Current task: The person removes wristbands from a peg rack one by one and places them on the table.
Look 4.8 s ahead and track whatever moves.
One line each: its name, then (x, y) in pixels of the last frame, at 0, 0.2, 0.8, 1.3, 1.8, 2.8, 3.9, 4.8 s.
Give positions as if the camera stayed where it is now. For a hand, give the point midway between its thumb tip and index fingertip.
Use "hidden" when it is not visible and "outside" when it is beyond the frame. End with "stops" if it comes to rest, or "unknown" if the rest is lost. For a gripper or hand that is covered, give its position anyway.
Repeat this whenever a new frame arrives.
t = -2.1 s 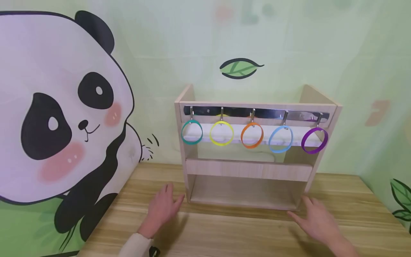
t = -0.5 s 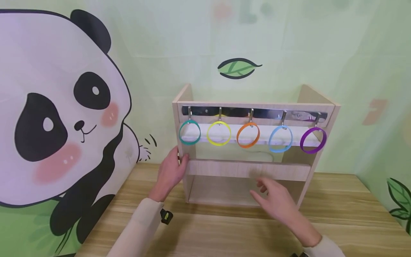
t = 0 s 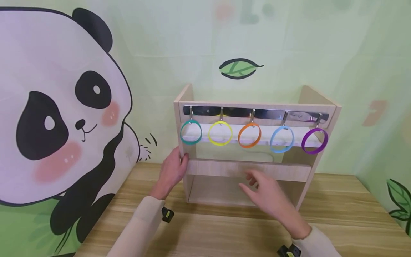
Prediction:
teal wristband: (191, 132) (191, 132) (191, 132) (191, 132) (191, 132) (190, 132) (193, 136) (204, 155)
right hand: (237, 175) (232, 171) (219, 159) (208, 146) (200, 132) (194, 124) (197, 125) (205, 139)

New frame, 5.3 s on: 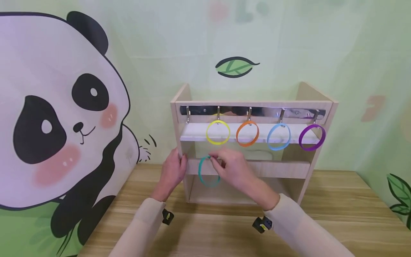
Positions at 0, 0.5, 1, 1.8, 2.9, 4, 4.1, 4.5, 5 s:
teal wristband: (210, 171) (215, 189) (216, 201) (216, 214) (213, 230) stops
right hand: (208, 156) (211, 172) (211, 184) (211, 195) (208, 210) (208, 210) (208, 210) (208, 209) (210, 205)

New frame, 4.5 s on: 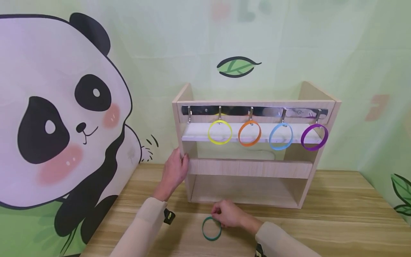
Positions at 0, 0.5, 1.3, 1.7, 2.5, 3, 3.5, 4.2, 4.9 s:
right hand: (210, 209) (211, 205) (219, 196) (222, 191) (228, 177) (229, 165) (227, 146) (225, 131) (221, 125)

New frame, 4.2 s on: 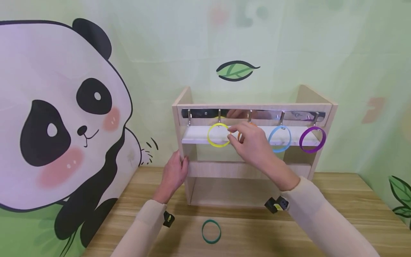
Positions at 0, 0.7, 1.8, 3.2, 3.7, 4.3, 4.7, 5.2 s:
yellow wristband: (219, 135) (219, 135) (221, 137) (230, 178) (233, 193) (235, 204) (236, 212) (235, 217)
right hand: (224, 133) (220, 128) (221, 125) (228, 164) (229, 178) (230, 189) (231, 195) (230, 199)

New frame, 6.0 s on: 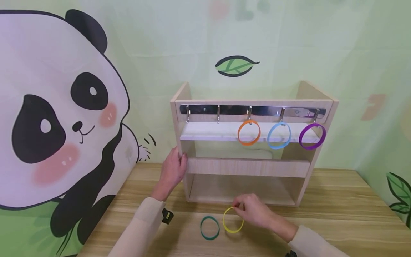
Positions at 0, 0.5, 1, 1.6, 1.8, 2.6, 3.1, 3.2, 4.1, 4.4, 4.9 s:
right hand: (228, 202) (228, 206) (228, 208) (228, 207) (228, 207) (230, 198) (234, 188) (235, 186) (246, 162) (249, 156) (251, 146)

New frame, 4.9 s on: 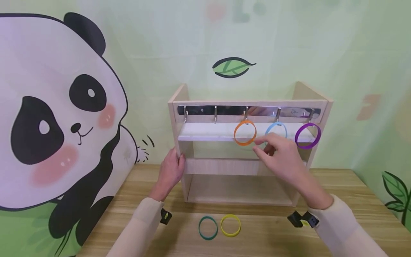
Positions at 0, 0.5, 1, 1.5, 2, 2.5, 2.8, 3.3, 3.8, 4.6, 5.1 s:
orange wristband: (245, 133) (245, 133) (245, 133) (248, 136) (249, 139) (251, 159) (253, 169) (254, 186) (256, 200) (260, 219) (262, 229)
right hand: (248, 146) (247, 128) (243, 125) (243, 123) (246, 126) (247, 144) (248, 154) (248, 172) (249, 184) (253, 201) (253, 209)

